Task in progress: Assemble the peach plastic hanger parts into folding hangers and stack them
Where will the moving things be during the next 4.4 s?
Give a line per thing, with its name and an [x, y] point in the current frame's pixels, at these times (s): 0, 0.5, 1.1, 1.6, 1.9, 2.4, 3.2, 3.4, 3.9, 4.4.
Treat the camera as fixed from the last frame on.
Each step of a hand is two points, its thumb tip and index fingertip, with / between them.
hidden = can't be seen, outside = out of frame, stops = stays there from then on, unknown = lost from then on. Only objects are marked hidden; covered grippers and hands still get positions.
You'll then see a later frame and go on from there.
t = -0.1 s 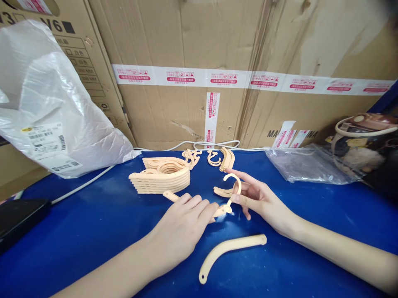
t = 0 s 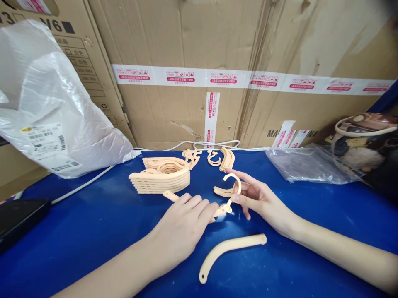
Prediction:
peach plastic hanger hook: [237, 192] [237, 193] [238, 195] [240, 195] [242, 204] [217, 190] [213, 192] stops
peach plastic hanger arm: [195, 208] [194, 209] [195, 209] [193, 210] [188, 217] [191, 237] [182, 242] [183, 242] [183, 248] [181, 245]
peach plastic hanger arm: [226, 246] [226, 246] [226, 246] [226, 246] [226, 246] [223, 233] [240, 211] [240, 214] [239, 218] [238, 224]
left hand: [214, 215]/[215, 212] [212, 215]/[218, 203] [212, 215]/[219, 204] [214, 217]/[218, 209] [216, 217]/[216, 223] [220, 212]/[212, 215] [217, 202]/[216, 207] [218, 202]/[217, 207] [219, 207]/[212, 215] [218, 207]/[212, 216]
right hand: [230, 196]/[224, 170] [229, 196]/[224, 169] [229, 197]/[224, 170] [230, 201]/[225, 175] [228, 215]/[226, 183] [228, 237]/[224, 236] [231, 216]/[229, 217] [229, 219]/[225, 215] [229, 224]/[225, 220] [232, 228]/[225, 223]

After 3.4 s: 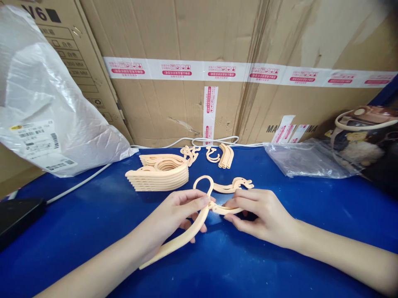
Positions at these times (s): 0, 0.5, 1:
peach plastic hanger arm: [239, 210] [238, 214] [237, 220]
left hand: [217, 198]/[215, 204] [217, 203]/[210, 212] [216, 204]/[211, 213]
right hand: [228, 215]/[224, 212] [228, 221]/[224, 217] [231, 224]/[224, 219]

